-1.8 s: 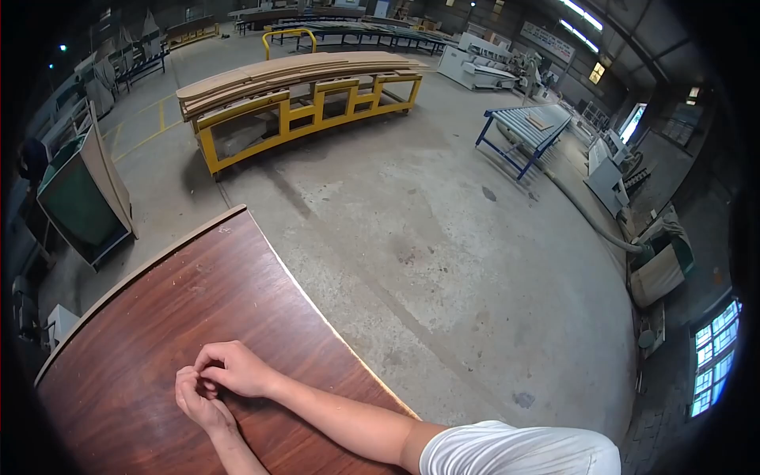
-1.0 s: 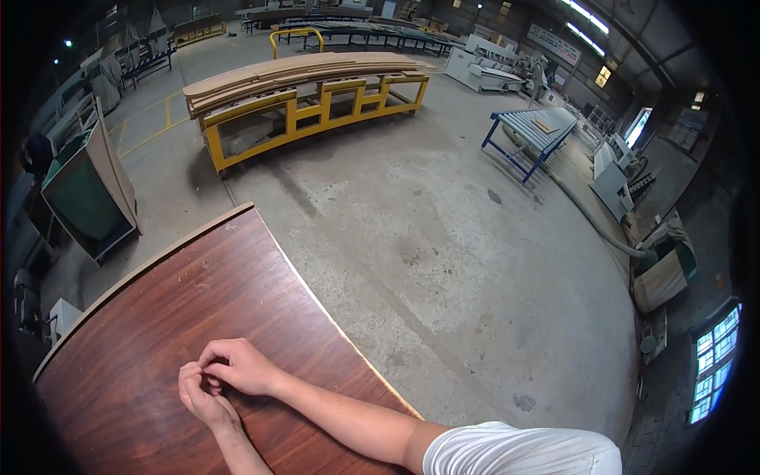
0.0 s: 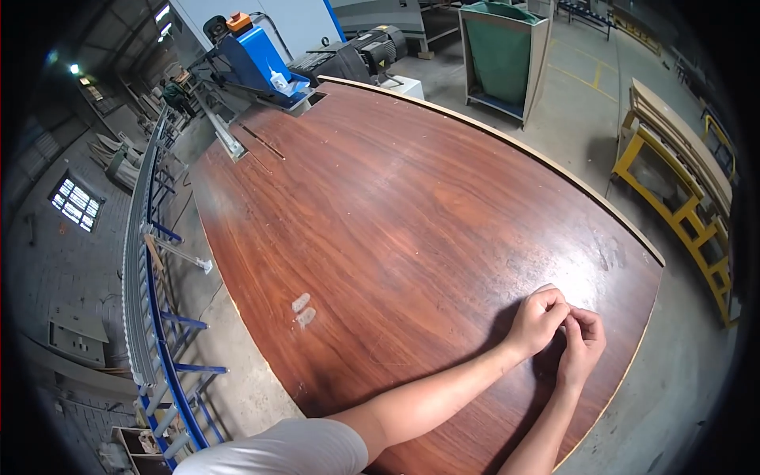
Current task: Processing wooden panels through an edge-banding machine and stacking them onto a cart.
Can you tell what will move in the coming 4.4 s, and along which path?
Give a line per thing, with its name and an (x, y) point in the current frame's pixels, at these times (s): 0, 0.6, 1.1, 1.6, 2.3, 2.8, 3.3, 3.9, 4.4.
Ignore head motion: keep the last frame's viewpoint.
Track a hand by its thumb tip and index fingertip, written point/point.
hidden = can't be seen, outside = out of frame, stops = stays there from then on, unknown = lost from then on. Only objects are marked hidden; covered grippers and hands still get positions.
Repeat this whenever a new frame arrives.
left hand: (562, 305)/(561, 316) (558, 291)/(558, 296) (560, 303)/(565, 305) (567, 329)/(577, 315) (554, 365)/(594, 344) (559, 371)/(594, 343) (562, 371)/(594, 341) stops
right hand: (571, 316)/(572, 312) (568, 306)/(566, 302) (575, 306)/(572, 296) (590, 305)/(585, 281) (558, 321)/(548, 323) (564, 321)/(554, 328) (561, 322)/(555, 329) (562, 321)/(554, 328) (564, 327)/(555, 329)

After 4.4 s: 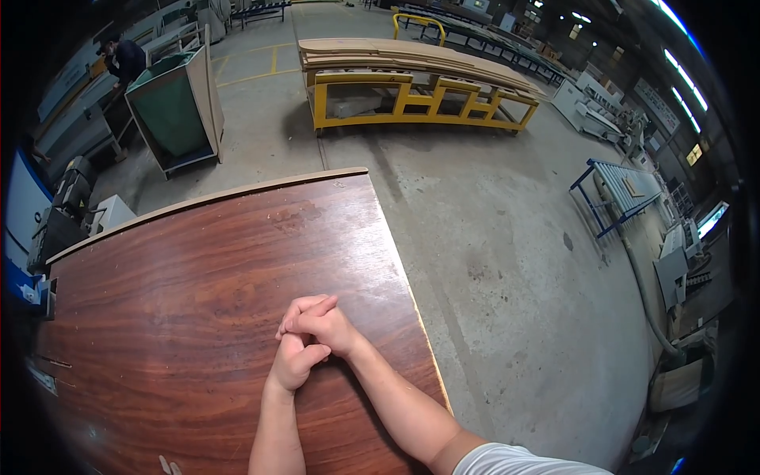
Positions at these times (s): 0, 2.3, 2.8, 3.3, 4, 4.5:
right hand: (291, 322)/(287, 329) (303, 314)/(300, 321) (303, 315)/(300, 322) unknown

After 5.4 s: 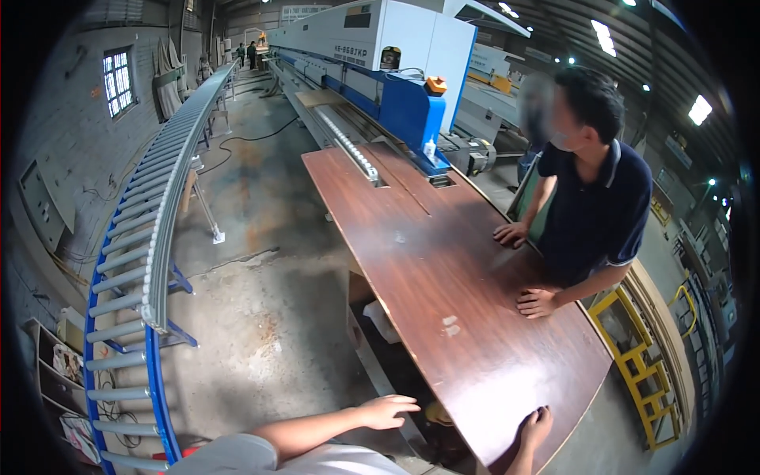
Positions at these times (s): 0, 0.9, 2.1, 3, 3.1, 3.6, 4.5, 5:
left hand: (399, 420)/(413, 408) (309, 308)/(308, 299) (336, 205)/(335, 222) stops
right hand: (537, 414)/(542, 409) (490, 435)/(504, 432) outside unknown

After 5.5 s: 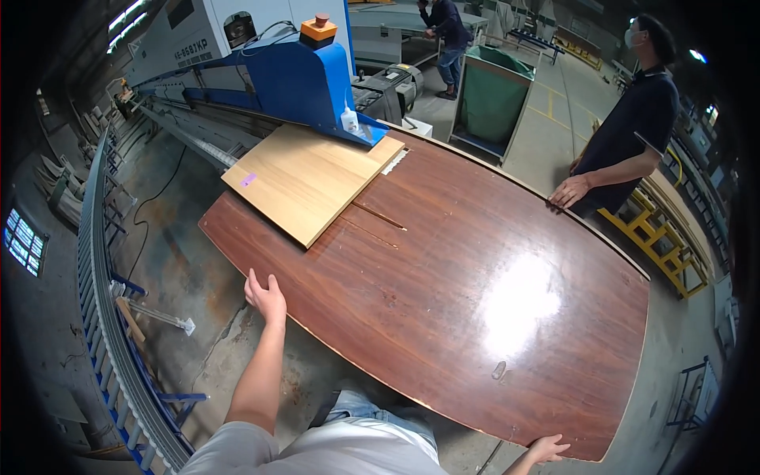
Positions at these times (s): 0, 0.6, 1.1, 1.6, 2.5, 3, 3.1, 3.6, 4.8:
light wooden panel with purple label: (310, 180) (328, 189) (352, 201) (402, 226) (495, 261) (522, 261) (519, 262) (522, 265) (528, 274)
left hand: (272, 275)/(250, 271) (308, 238)/(318, 240) (351, 262)/(357, 266) (315, 222)/(307, 218) (413, 241)/(408, 233) (440, 246)/(450, 230) (438, 240)/(454, 237) (440, 264)/(468, 283) (441, 273)/(473, 290)
right hand: (563, 436)/(572, 447) (443, 301)/(463, 290) (425, 238)/(422, 245) (489, 287)/(481, 301) (568, 352)/(556, 356) (582, 361)/(571, 361) (578, 367)/(566, 367) (579, 383)/(572, 383) (583, 395)/(574, 396)

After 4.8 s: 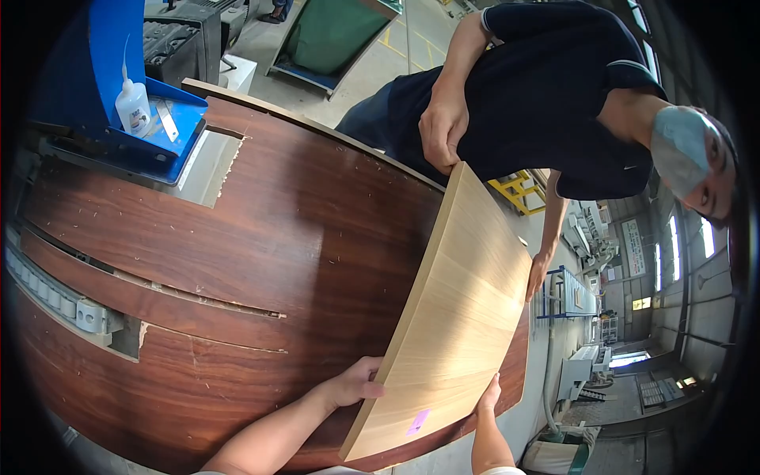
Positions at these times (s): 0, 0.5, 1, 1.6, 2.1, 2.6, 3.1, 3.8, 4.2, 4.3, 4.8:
light wooden panel with purple label: (454, 318) (451, 317) (444, 315) (435, 310) (450, 322) (530, 365) (495, 403) (567, 449) (576, 438) (570, 432) (504, 395)
left hand: (385, 392)/(407, 370) (386, 388)/(406, 366) (386, 383)/(408, 360) (377, 362)/(395, 337) (369, 378)/(385, 352) outside/(675, 427) unknown
right hand: (499, 374)/(486, 371) (498, 373)/(485, 371) (496, 371)/(483, 371) (492, 367)/(480, 369) (502, 384)/(486, 386) (532, 390)/(520, 370) (511, 393)/(507, 379) (594, 404)/(602, 388) (602, 413)/(617, 394) (601, 414)/(616, 395) (550, 409)/(535, 391)

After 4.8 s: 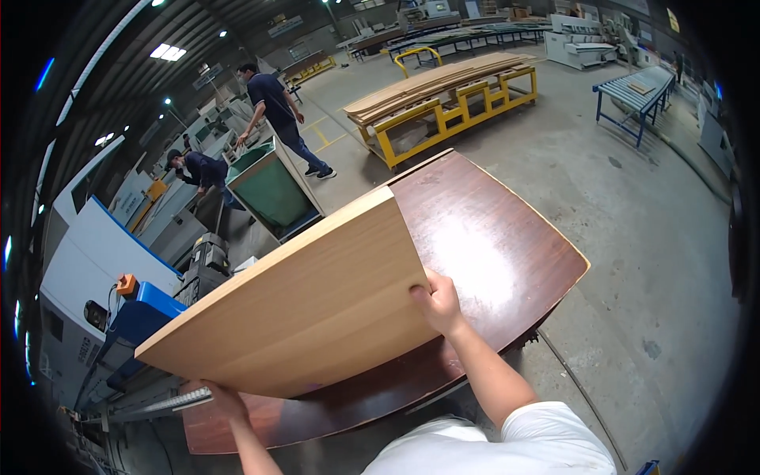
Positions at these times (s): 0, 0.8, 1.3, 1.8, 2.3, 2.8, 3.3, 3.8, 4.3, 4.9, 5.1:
light wooden panel with purple label: (311, 311) (387, 411) (485, 400) (544, 384) (531, 397) (528, 375) (605, 261) (646, 184) (654, 147) (593, 96) (577, 83)
left hand: (202, 381)/(206, 362) outside/(290, 461) outside/(358, 468) outside/(418, 474) outside (449, 451)/(441, 445) (571, 348)/(554, 361) (626, 201)/(611, 206) (628, 141)/(617, 139) (579, 94)/(571, 96) (561, 81)/(554, 82)
right hand: (413, 288)/(409, 281) (517, 399)/(514, 399) (607, 377)/(609, 386) (636, 332)/(631, 346) (604, 320)/(594, 330) (595, 280)/(584, 289) (675, 259)/(664, 263) (694, 230)/(687, 234) (663, 175)/(655, 180) (630, 115)/(625, 120) (615, 101)/(611, 105)

